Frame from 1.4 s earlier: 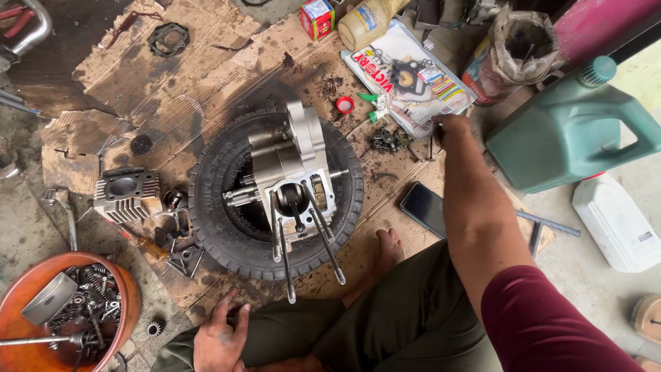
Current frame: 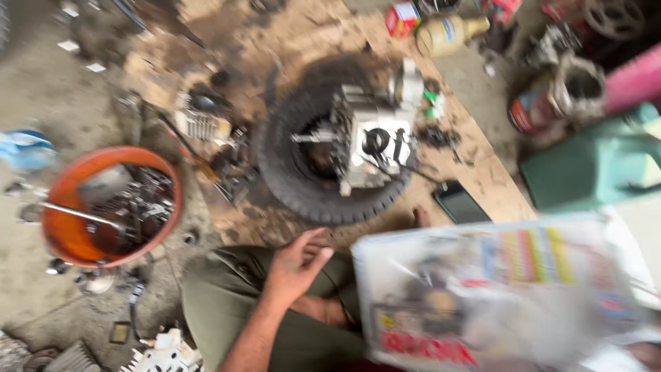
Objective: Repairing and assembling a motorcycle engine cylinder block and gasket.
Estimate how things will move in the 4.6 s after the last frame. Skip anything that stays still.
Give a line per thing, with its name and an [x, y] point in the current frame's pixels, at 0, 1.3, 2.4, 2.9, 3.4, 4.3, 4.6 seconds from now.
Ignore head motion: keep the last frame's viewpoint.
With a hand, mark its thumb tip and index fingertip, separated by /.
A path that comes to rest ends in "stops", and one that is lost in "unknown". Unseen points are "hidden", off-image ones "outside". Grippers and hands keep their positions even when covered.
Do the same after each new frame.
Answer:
clear plastic Victory gasket packet: [501, 298] [427, 301] [428, 298] [427, 297] [428, 295] [428, 299] [432, 298]
left hand: [326, 252]/[319, 230] [341, 253]/[348, 249] [345, 253]/[351, 247] [346, 252]/[353, 245] [349, 251]/[354, 247] stops
right hand: [601, 340]/[602, 323] [496, 346]/[473, 323] [425, 322]/[403, 282] [432, 305]/[423, 272] [443, 286]/[408, 275] [398, 342]/[392, 299] [403, 343]/[394, 297]

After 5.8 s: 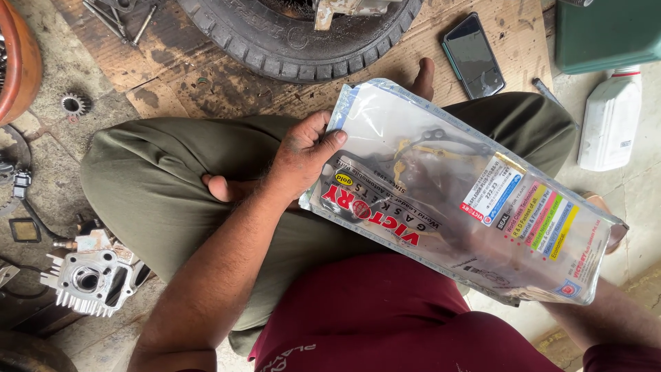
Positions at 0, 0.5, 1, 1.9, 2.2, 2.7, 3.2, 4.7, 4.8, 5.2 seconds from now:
clear plastic Victory gasket packet: [456, 194] [443, 177] [443, 176] [447, 186] [447, 187] [462, 180] [424, 200] hidden [239, 232] [239, 232]
grey cylinder base gasket: hidden hidden hidden hidden hidden [461, 205] hidden [637, 17] [655, 0] outside
left hand: [344, 134]/[349, 131] [324, 123]/[330, 117] [326, 125]/[332, 117] [336, 132]/[343, 124] [335, 131]/[343, 123] [325, 122]/[332, 112] [338, 160]/[337, 134] unknown
right hand: [494, 216]/[436, 165] [484, 185]/[483, 177] [447, 224]/[441, 185] [422, 220]/[408, 184] [432, 218]/[430, 182] [511, 214]/[515, 184] [604, 214]/[596, 210] outside outside outside

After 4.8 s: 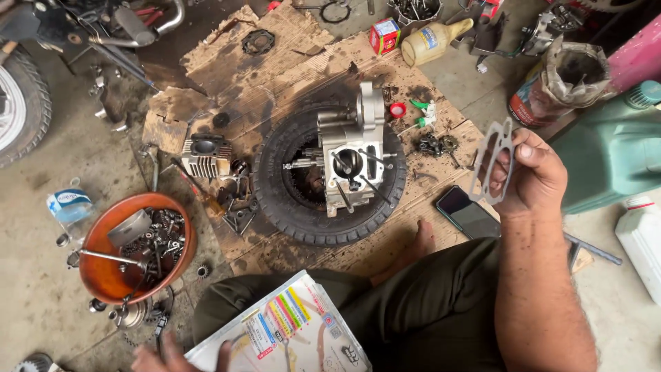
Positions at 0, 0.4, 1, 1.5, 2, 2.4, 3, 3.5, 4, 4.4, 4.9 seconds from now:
grey cylinder base gasket: [493, 163] [478, 162] [476, 149] [477, 145] [471, 148] [462, 154] [458, 154] [440, 161] [413, 171] [376, 206] [382, 192]
left hand: [217, 348]/[156, 340] [334, 238]/[311, 209] [338, 154]/[339, 142] [346, 160]/[338, 136] [362, 167]/[344, 159] [356, 165]/[356, 156] [362, 166]/[347, 160] [356, 161]/[349, 156] [371, 236]/[351, 203] [327, 222]/[317, 194] [358, 180]/[354, 163]
right hand: [524, 152]/[515, 152] [508, 146]/[500, 143] [506, 136]/[496, 136] [509, 130]/[500, 132] [506, 133]/[497, 134] [495, 136]/[485, 137] [492, 137]/[483, 137] [482, 142]/[472, 138] [454, 191]/[458, 183] [433, 215]/[428, 199] [418, 199]/[410, 188]

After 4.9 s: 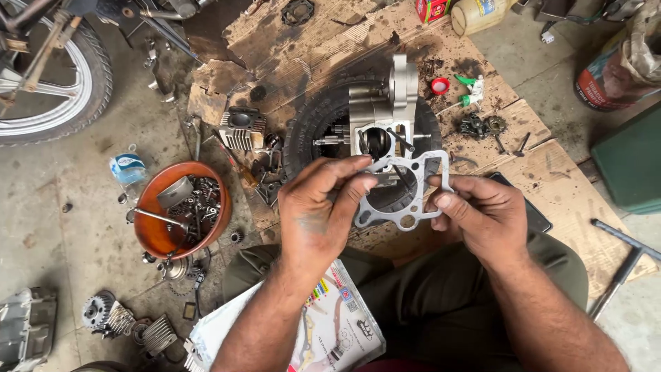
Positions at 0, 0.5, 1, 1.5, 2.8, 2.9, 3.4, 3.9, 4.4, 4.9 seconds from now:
grey cylinder base gasket: [401, 190] [399, 175] [401, 176] [403, 176] [407, 172] [408, 172] [402, 176] [399, 171] [393, 155] [392, 152]
left hand: [372, 179]/[368, 161] [358, 161]/[359, 145] [360, 168]/[354, 147] [367, 167]/[367, 146] [372, 199]/[376, 168] [369, 202]/[375, 165] [364, 207]/[365, 168] [365, 196]/[366, 163] [365, 179]/[361, 149] [383, 178]/[375, 152]
right hand: [444, 199]/[437, 186] [439, 187]/[434, 171] [439, 184]/[446, 141] [440, 183]/[446, 148] [433, 203]/[434, 163] [432, 203]/[436, 162] [428, 208]/[428, 163] [423, 200]/[422, 159] [415, 182]/[414, 145] [410, 177]/[411, 141]

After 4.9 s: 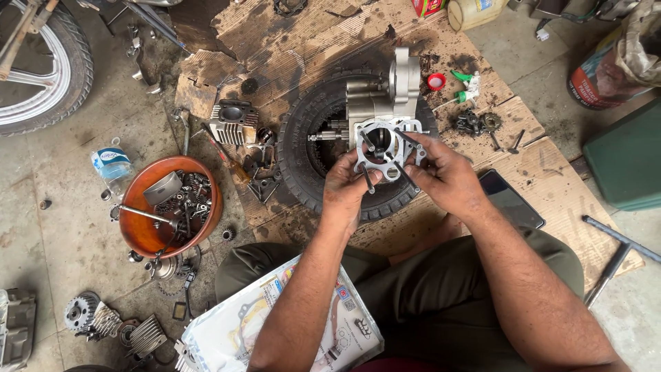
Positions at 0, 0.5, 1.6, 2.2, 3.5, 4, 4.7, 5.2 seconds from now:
grey cylinder base gasket: [388, 147] [384, 139] [379, 137] [380, 138] [376, 141] [372, 148] [376, 156] [379, 151]
aluminium engine crankcase with long studs: [382, 116] [382, 116] [382, 116] [382, 116] [369, 120] [382, 117] [394, 122] [395, 123]
left hand: [380, 174]/[371, 147] [369, 157]/[361, 138] [360, 165]/[356, 131] [359, 135]/[359, 121] [358, 130]/[353, 120] [368, 154]/[351, 131] [388, 158]/[378, 147] [380, 156]/[376, 149]
right hand: [406, 172]/[408, 136] [399, 161]/[402, 126] [397, 152]/[398, 129] [388, 146]/[393, 122] [369, 133]/[373, 122] [367, 134]/[372, 126] [369, 138]/[375, 131] [373, 142]/[375, 130]

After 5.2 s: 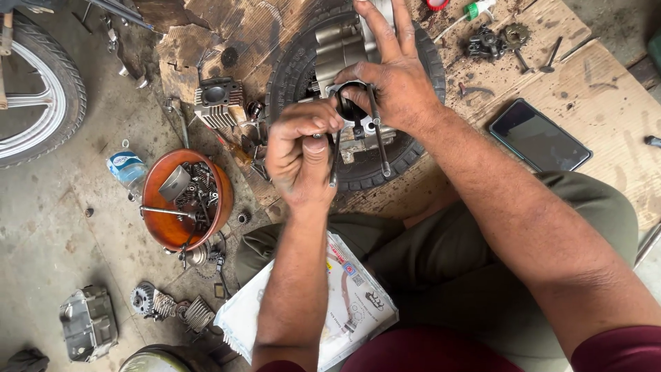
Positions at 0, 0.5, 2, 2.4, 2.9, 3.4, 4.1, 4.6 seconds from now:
aluminium engine crankcase with long studs: [356, 77] [352, 79] [361, 90] [363, 87] [359, 88] [353, 83] [334, 88] [332, 84]
left hand: [324, 140]/[323, 128] [315, 151]/[325, 136] [328, 240]/[322, 181] [344, 198]/[320, 177] [305, 204]/[321, 178] [333, 106]/[319, 87] [335, 106]/[331, 99] [340, 103]/[329, 100]
right hand: [350, 98]/[348, 83] [350, 101]/[347, 86] [362, 101]/[357, 79] [361, 100]/[357, 80] [362, 99]/[354, 77] [411, 49]/[392, 27] [359, 87]/[347, 60] [365, 85]/[357, 55]

